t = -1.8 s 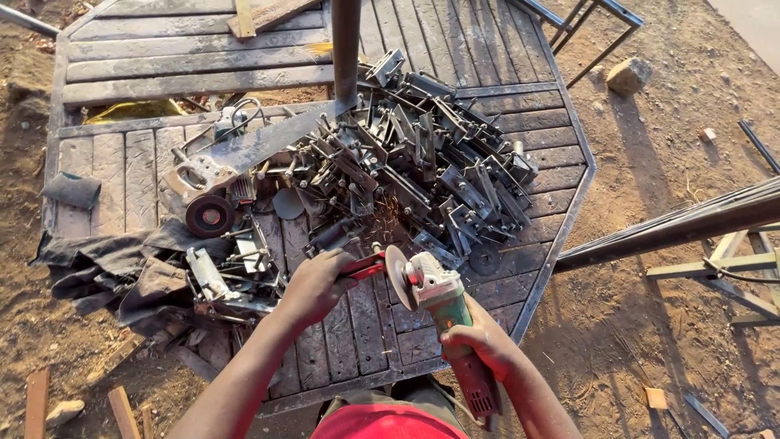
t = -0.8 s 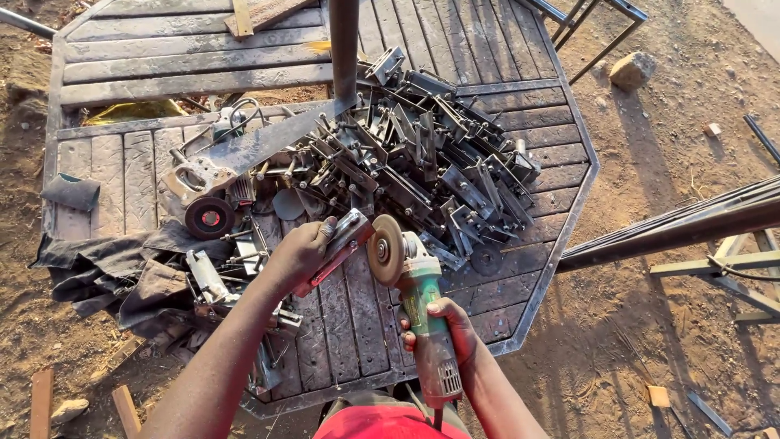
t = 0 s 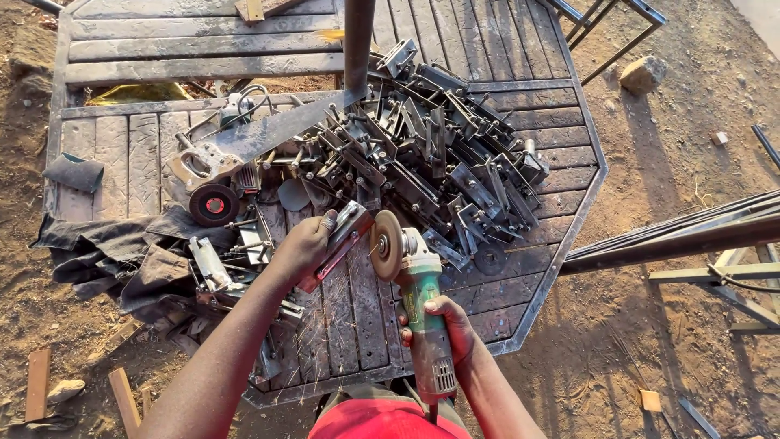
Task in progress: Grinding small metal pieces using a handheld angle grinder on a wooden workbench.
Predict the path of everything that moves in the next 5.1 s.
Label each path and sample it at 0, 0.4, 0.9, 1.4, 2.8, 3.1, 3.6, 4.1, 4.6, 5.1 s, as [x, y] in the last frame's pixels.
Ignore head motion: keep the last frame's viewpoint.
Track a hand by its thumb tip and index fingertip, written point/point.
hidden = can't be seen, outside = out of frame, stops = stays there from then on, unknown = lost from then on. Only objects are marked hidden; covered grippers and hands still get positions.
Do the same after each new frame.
green angle grinder: [422, 301] [419, 302] [415, 292] [422, 288] [448, 323] [457, 328] [518, 342] [565, 384] [585, 344] [508, 321]
steel bracket with bolts: [336, 245] [338, 242] [326, 257] [326, 263] [355, 279] [333, 278] [206, 231] stops
steel bracket with bolts: [446, 250] [446, 250] [446, 250] [446, 250] [446, 250] [446, 250] [446, 250] [454, 250] [433, 286] [392, 335]
left hand: [334, 210]/[328, 242] [334, 205]/[329, 238] [318, 231]/[322, 257] [320, 224]/[319, 258] [342, 293]/[355, 293] [315, 295]/[338, 292] [294, 279]/[285, 263] [455, 274]/[455, 253] [424, 279]/[427, 293] [370, 322]/[372, 336]
right hand: [426, 306]/[400, 299] [420, 311]/[399, 300] [398, 316]/[407, 278] [405, 311]/[423, 277] [440, 347]/[452, 320] [449, 351]/[464, 330] [499, 346]/[513, 334] [554, 384]/[543, 385] [577, 353]/[576, 340] [497, 339]/[498, 322]

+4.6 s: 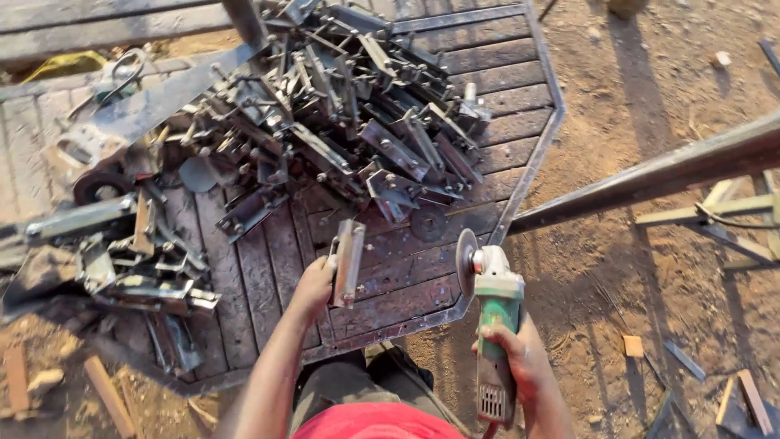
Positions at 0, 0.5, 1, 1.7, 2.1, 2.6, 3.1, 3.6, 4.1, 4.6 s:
green angle grinder: [497, 317] [417, 297] [402, 305] [367, 313] [363, 310] [362, 317] [365, 317] [370, 313] [378, 314] [383, 315]
steel bracket with bolts: [347, 262] [324, 314] [325, 302] [320, 305] [327, 312] [326, 317] [323, 316] [328, 310] [327, 308] [320, 304]
left hand: [335, 256]/[342, 271] [296, 303]/[307, 315] [325, 292]/[319, 293] [300, 302]/[325, 310] [306, 302]/[326, 308] [309, 302]/[327, 307] [302, 303]/[325, 311] [306, 301]/[329, 307] [305, 299]/[326, 304] [305, 312]/[311, 306]
right hand: [483, 329]/[491, 312] [400, 319]/[410, 297] [391, 328]/[402, 298] [364, 335]/[369, 302] [361, 331]/[364, 298] [357, 342]/[361, 305] [360, 336]/[361, 301] [362, 333]/[366, 295] [370, 334]/[374, 296] [377, 334]/[384, 305]

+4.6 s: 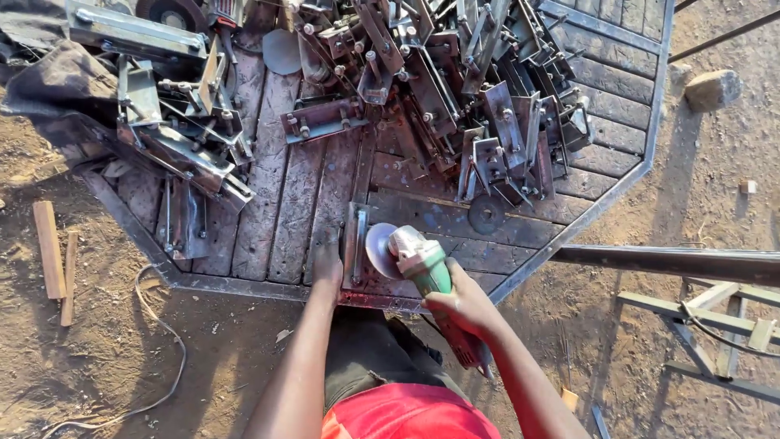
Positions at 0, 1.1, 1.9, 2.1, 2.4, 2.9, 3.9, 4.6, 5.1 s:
green angle grinder: [435, 285] [479, 308] [459, 287] [448, 285] [452, 283] [447, 281] [454, 287] [453, 282] [471, 304]
steel bracket with bolts: [355, 246] [346, 243] [381, 280] [378, 282] [378, 278] [379, 281] [378, 277] [379, 278] [362, 274]
left hand: [337, 248]/[340, 244] [341, 253]/[340, 253] [390, 287]/[380, 277] [385, 282]/[379, 270] [386, 281]/[377, 277] [387, 285]/[381, 279] [384, 283]/[380, 272] [387, 286]/[380, 280] [365, 260]/[357, 254]
right hand: [425, 302]/[436, 276] [468, 324]/[478, 303] [449, 307]/[467, 285] [441, 306]/[457, 274] [445, 304]/[460, 274] [439, 305]/[457, 268] [447, 309]/[464, 277] [448, 307]/[462, 269] [464, 329]/[480, 301]

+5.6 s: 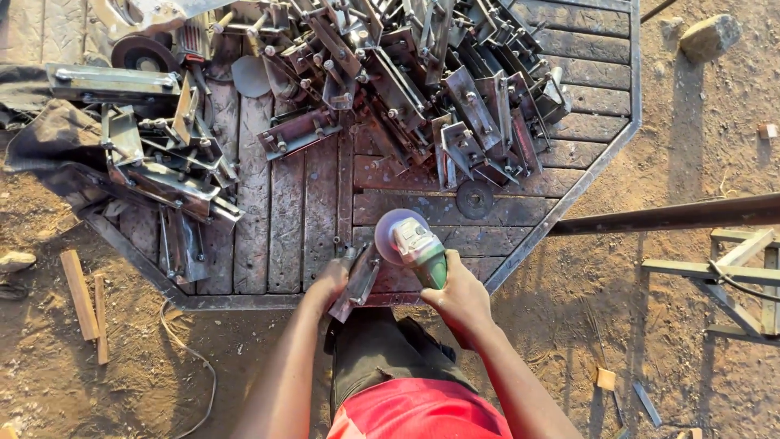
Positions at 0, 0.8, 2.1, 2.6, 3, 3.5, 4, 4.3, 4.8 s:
green angle grinder: [431, 272] [438, 272] [521, 339] [504, 336] [485, 294] [422, 249] [409, 243] [410, 249] [397, 251]
steel bracket with bolts: [357, 282] [351, 278] [359, 285] [330, 254] [280, 193] [327, 212] [323, 220] [314, 218] [317, 230]
left hand: [352, 277]/[351, 282] [343, 262]/[349, 272] [353, 269]/[355, 269] [305, 277]/[343, 259] [284, 177]/[288, 196] [302, 175]/[340, 228] [311, 171]/[339, 230] [297, 173]/[328, 232] [306, 179]/[333, 232]
right hand: [428, 293]/[442, 259] [432, 293]/[448, 259] [501, 344]/[524, 336] [477, 342]/[511, 340] [457, 302]/[496, 288] [398, 274]/[434, 246] [382, 268]/[423, 243] [384, 273]/[424, 249] [371, 280]/[416, 246]

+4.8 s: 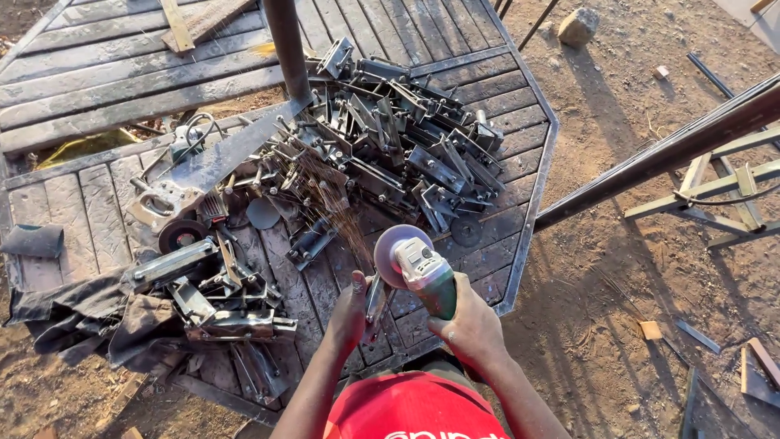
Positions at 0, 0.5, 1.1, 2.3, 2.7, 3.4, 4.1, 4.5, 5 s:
green angle grinder: [438, 295] [433, 293] [437, 292] [436, 300] [442, 296] [432, 297] [433, 296] [440, 293] [456, 299]
steel bracket with bolts: [377, 305] [369, 303] [358, 289] [339, 252] [339, 252] [335, 249] [335, 248] [331, 247] [316, 243]
left hand: [358, 273]/[386, 302] [353, 273]/[382, 303] [328, 273]/[365, 296] [343, 246]/[348, 248] [341, 244]/[346, 254] [338, 243]/[345, 251] [339, 244]/[345, 253] [326, 242]/[331, 253] [312, 254]/[327, 244]
right hand: [431, 324]/[448, 285] [424, 321]/[441, 281] [425, 320]/[447, 286] [430, 329]/[444, 290] [435, 324]/[450, 287] [427, 327]/[441, 287] [430, 325]/[442, 287] [436, 321]/[452, 285] [448, 325]/[464, 292]

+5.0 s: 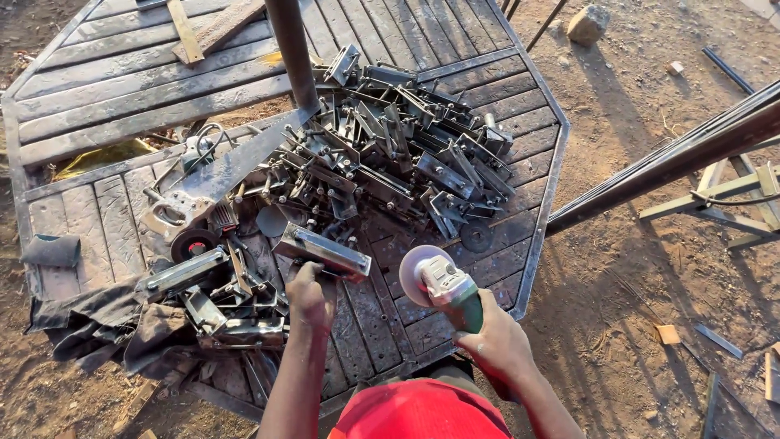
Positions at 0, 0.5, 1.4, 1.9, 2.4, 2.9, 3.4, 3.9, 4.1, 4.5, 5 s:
green angle grinder: [463, 310] [459, 302] [457, 303] [465, 301] [472, 300] [467, 278] [469, 278] [475, 284] [485, 286] [482, 297] [489, 294]
steel bracket with bolts: [323, 252] [349, 264] [350, 248] [349, 242] [352, 248] [381, 282] [376, 295] [384, 293] [385, 296] [389, 319] [372, 286]
left hand: [319, 264]/[333, 253] [314, 243]/[342, 249] [316, 235]/[345, 229] [322, 233]/[343, 231] [327, 227]/[349, 243] [363, 244]/[391, 264] [361, 254]/[390, 285] [374, 250]/[400, 280] [370, 251]/[400, 284] [395, 273]/[413, 309] [361, 251]/[378, 282]
right hand: [455, 336]/[472, 302] [450, 331]/[466, 297] [456, 335]/[461, 292] [458, 329]/[471, 293] [464, 329]/[477, 300] [456, 308]/[475, 271] [456, 309]/[480, 266] [460, 312]/[483, 274] [469, 313]/[492, 278] [471, 325]/[488, 285] [472, 320]/[494, 288]

